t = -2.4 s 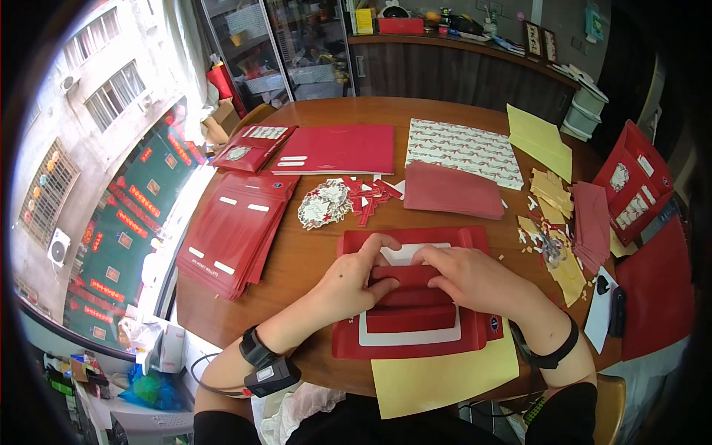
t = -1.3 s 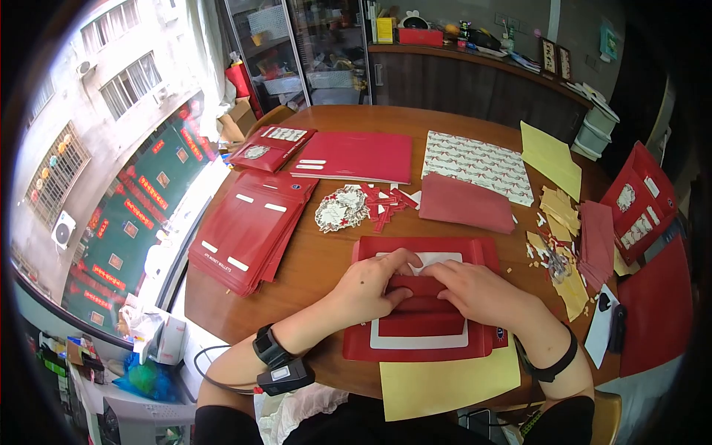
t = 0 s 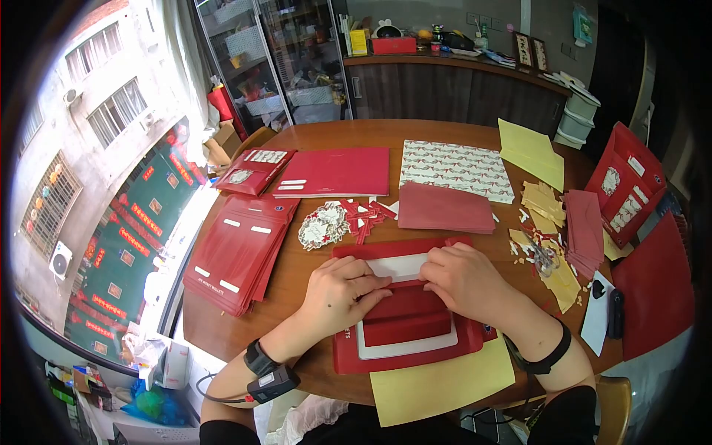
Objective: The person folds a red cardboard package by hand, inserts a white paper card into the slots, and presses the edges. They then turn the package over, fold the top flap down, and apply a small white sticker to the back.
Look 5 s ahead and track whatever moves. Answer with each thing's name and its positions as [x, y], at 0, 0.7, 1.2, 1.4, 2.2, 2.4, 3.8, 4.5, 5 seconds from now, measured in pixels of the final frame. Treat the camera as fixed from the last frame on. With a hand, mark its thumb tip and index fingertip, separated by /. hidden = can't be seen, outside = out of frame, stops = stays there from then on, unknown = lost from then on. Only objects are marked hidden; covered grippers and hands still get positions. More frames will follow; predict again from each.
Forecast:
red cardboard money wallet package: [409, 306] [372, 249] [372, 248] [376, 235] [377, 211] [379, 211] [375, 231] [399, 317] [393, 321]
left hand: [385, 294]/[384, 284] [343, 247]/[338, 237] [346, 248]/[341, 239] [333, 244]/[314, 215] [311, 227]/[308, 220] [308, 225]/[309, 215] [280, 215]/[301, 203] [340, 281]/[351, 240] [353, 287]/[360, 252]
right hand: [429, 288]/[432, 281] [442, 236]/[447, 218] [442, 244]/[444, 217] [451, 236]/[452, 213] [459, 227]/[463, 210] [461, 224]/[469, 202] [455, 251]/[461, 238] [437, 257]/[428, 255] [432, 265]/[423, 264]

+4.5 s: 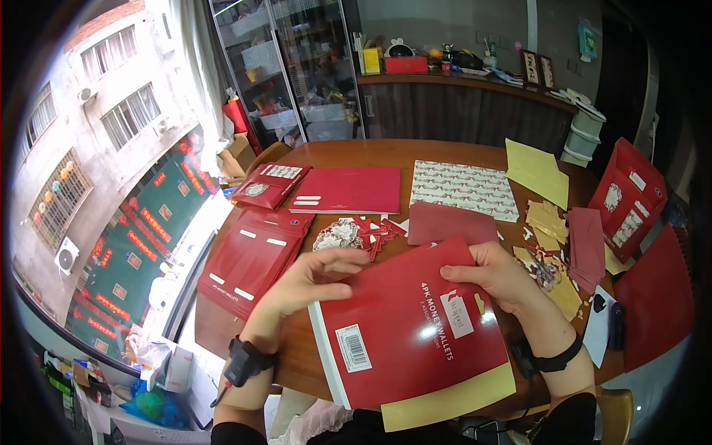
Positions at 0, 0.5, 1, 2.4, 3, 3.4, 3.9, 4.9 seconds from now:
red cardboard money wallet package: [407, 326] [401, 330] [401, 333] [409, 336] [409, 343] [411, 350] [407, 357] [414, 353]
left hand: [353, 291]/[364, 254] [365, 298]/[372, 265] [367, 296]/[374, 270] [375, 300]/[386, 271] [388, 303]/[393, 275] [397, 311]/[400, 292] [394, 312]/[397, 306] [400, 310]/[408, 290]
right hand: [443, 271]/[435, 269] [439, 279]/[430, 278] [435, 283]/[432, 284] [448, 265]/[431, 272] [451, 243]/[429, 264] [437, 281]/[424, 289] [444, 268]/[446, 265] [432, 296]/[433, 289]

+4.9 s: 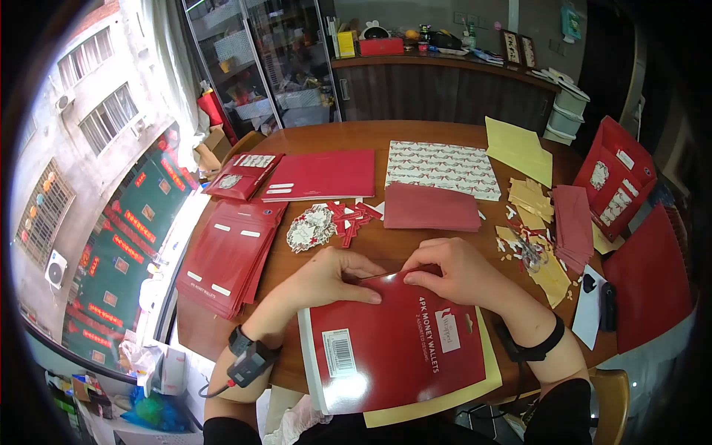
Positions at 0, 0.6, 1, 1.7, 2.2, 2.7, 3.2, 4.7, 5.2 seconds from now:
red cardboard money wallet package: [395, 343] [393, 348] [385, 338] [379, 324] [391, 335] [393, 338] [394, 329] stops
left hand: [377, 298]/[384, 276] [366, 306]/[375, 286] [301, 317]/[342, 264] [312, 266]/[336, 241] [359, 288]/[363, 265] [355, 286]/[359, 275] [352, 276]/[360, 268] [346, 262]/[357, 257] [346, 257]/[355, 254]
right hand: [410, 282]/[411, 275] [408, 282]/[409, 277] [411, 268]/[411, 265] [413, 264]/[414, 263] [414, 268]/[415, 267] [410, 271]/[415, 269] [411, 259]/[421, 259] stops

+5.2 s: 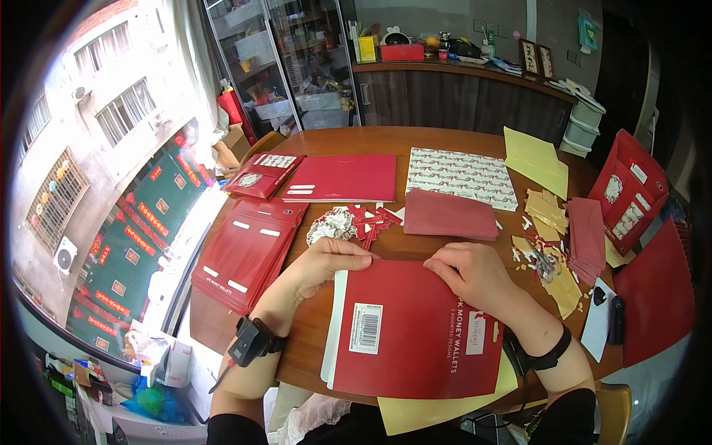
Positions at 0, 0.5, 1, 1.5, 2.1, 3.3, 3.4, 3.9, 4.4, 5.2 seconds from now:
red cardboard money wallet package: [414, 330] [394, 255] [386, 223] [404, 237] [412, 228] [418, 327] [419, 327] [411, 340] [403, 348] [404, 358]
left hand: [366, 260]/[375, 257] [317, 213]/[327, 214] [306, 206]/[315, 206] [337, 225]/[354, 235] [366, 274]/[379, 271] [402, 289]/[396, 261] [402, 287]/[398, 261] [408, 294]/[403, 272] [406, 302]/[403, 288] [407, 300]/[400, 295]
right hand: [433, 264]/[435, 265] [494, 213]/[495, 188] [472, 225]/[475, 194] [497, 211]/[507, 194] [510, 185]/[505, 189] [439, 252]/[435, 256] [443, 249]/[435, 255] [430, 271]/[415, 276] [422, 289]/[412, 290] [424, 280]/[418, 264]

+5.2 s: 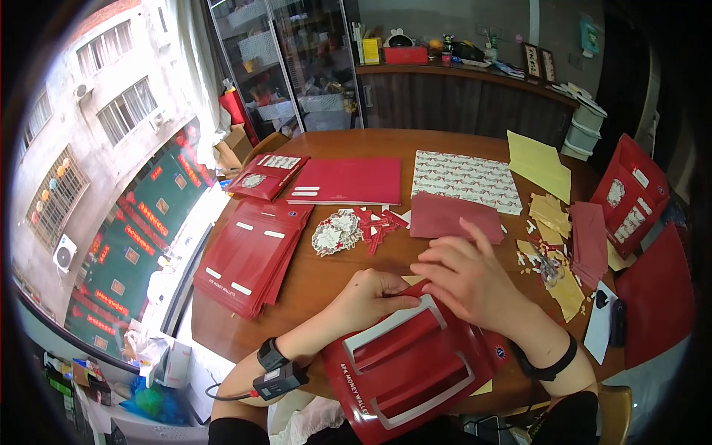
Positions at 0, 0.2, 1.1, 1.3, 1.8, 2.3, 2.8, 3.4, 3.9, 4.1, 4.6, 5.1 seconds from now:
red cardboard money wallet package: [412, 362] [415, 365] [420, 352] [418, 351] [415, 341] [412, 334] [409, 335] [400, 280] [410, 239] [419, 238] [458, 224] [414, 237]
left hand: [414, 303]/[407, 298] [423, 308]/[415, 302] [407, 312]/[408, 291] [394, 314]/[399, 294] [383, 301]/[386, 285] [371, 283]/[377, 276] [367, 273]/[372, 280] [341, 233]/[352, 238] [328, 210]/[349, 212] [329, 207]/[355, 210] [353, 257]/[363, 205] [358, 252]/[368, 224]
right hand: [432, 284]/[426, 268] [430, 296]/[422, 286] [430, 286]/[435, 281] [431, 283]/[435, 280] [438, 270]/[441, 271] [443, 263]/[446, 266] [442, 259]/[453, 263] [484, 223]/[496, 189] [445, 283]/[432, 272] [469, 267]/[447, 256] [510, 280]/[528, 236] [496, 217]/[477, 222]

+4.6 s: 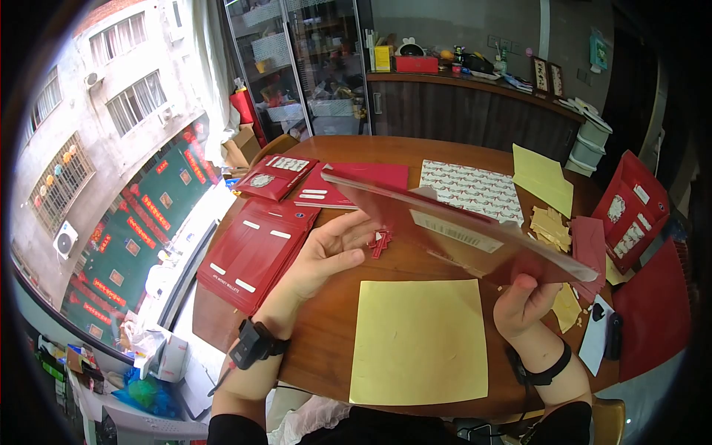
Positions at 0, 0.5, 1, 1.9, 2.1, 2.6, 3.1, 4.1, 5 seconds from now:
red cardboard money wallet package: [462, 231] [418, 243] [407, 268] [402, 299] [398, 310] [401, 308] [396, 316] [395, 354] [388, 301]
left hand: [360, 259]/[371, 209] [364, 255]/[375, 229] [332, 221]/[364, 226] [326, 225]/[353, 207] [337, 226]/[367, 206] [343, 223]/[347, 212] [354, 232]/[356, 212] [399, 270]/[398, 258] [342, 233]/[329, 216]
right hand: [509, 287]/[527, 246] [497, 227]/[480, 231] [483, 235]/[468, 247] [465, 245]/[477, 209] [462, 249]/[464, 221] [461, 249]/[454, 233] [455, 256]/[455, 240] [426, 304]/[416, 268] [451, 254]/[455, 237]

